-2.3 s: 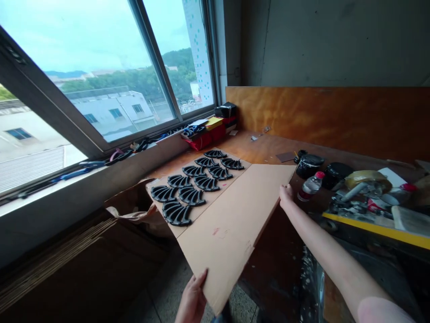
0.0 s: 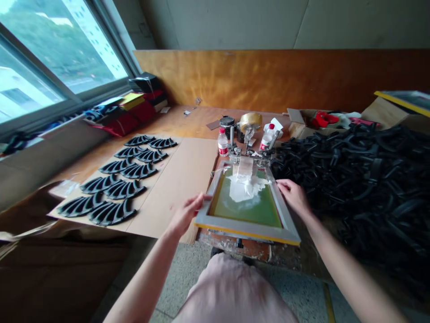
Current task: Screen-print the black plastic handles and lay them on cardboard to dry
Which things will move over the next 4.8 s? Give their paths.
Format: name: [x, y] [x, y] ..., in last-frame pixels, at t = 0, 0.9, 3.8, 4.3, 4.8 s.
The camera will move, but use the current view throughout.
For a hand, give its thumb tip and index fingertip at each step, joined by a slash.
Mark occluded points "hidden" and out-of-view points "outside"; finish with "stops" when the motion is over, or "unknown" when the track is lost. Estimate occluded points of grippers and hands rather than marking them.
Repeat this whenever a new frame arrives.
small squeegee: [245, 169] [240, 197] [244, 166] [239, 194] [237, 210]
left hand: [203, 193]/[211, 195] [214, 213]/[214, 207] [202, 193]/[209, 193] [213, 212]/[213, 206] [214, 211]/[213, 207]
right hand: [277, 184]/[273, 181] [244, 202]/[242, 202] [269, 200]/[267, 201] [245, 199]/[242, 200] [244, 212]/[239, 212]

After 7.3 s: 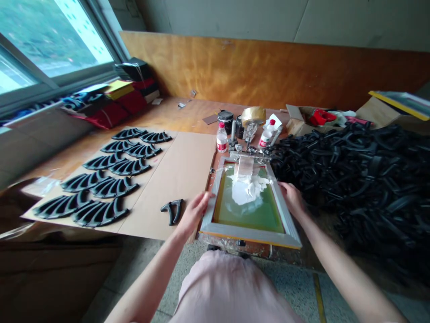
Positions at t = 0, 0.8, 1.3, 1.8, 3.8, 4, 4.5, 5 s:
yellow-edged screen printing frame: [247, 200] [244, 199] [243, 199] [253, 192] [252, 191] [245, 199] stops
small squeegee: [246, 167] [248, 197] [247, 207] [249, 162] [249, 162] [249, 162] [250, 181] [242, 184]
left hand: [208, 194]/[214, 193] [216, 208]/[215, 203] [216, 207]/[215, 203] [205, 183]/[214, 183] [207, 181]/[215, 182] [215, 205]/[213, 197] [215, 206]/[214, 200] [215, 207]/[215, 202]
right hand: [276, 183]/[272, 178] [249, 200]/[248, 200] [251, 208]/[247, 207] [281, 162]/[282, 156] [279, 180]/[274, 179] [255, 177]/[257, 160] [251, 186]/[252, 183] [242, 187]/[242, 185]

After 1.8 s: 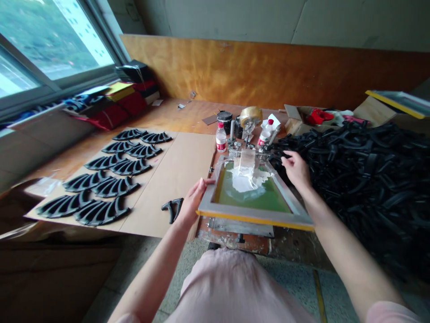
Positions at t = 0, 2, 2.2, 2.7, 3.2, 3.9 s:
yellow-edged screen printing frame: [252, 191] [250, 187] [244, 196] stops
small squeegee: [247, 161] [247, 161] [247, 161] [249, 180] [241, 182] [241, 208]
left hand: [204, 181]/[213, 181] [206, 178]/[215, 180] [215, 202]/[213, 195] [215, 204]/[214, 198] [215, 205]/[214, 201] [215, 205]/[215, 202]
right hand: [279, 161]/[280, 154] [277, 178]/[273, 178] [253, 175]/[255, 159] [249, 184]/[251, 181] [242, 185]/[241, 183] [246, 208]/[239, 206]

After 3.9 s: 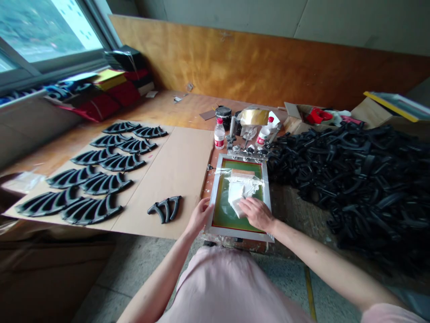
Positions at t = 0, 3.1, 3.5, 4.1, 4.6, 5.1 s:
yellow-edged screen printing frame: [241, 196] [284, 139] [284, 139] [284, 139] [255, 188] [241, 196]
small squeegee: [241, 207] hidden hidden hidden [249, 156] [242, 185]
black plastic handle: hidden [293, 201] [266, 190] [238, 196] hidden hidden
right hand: [244, 207]/[238, 205] [294, 209]/[293, 201] [263, 196]/[264, 191] [237, 195]/[236, 189] [270, 190]/[268, 190] [242, 190]/[240, 188]

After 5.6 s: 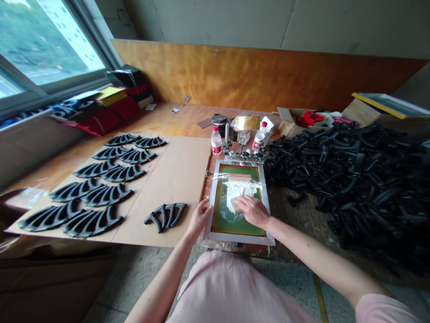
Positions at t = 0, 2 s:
yellow-edged screen printing frame: [239, 201] [280, 144]
left hand: [213, 205]/[211, 200] [153, 219]/[147, 231]
right hand: [243, 207]/[236, 207] [258, 197]/[258, 194]

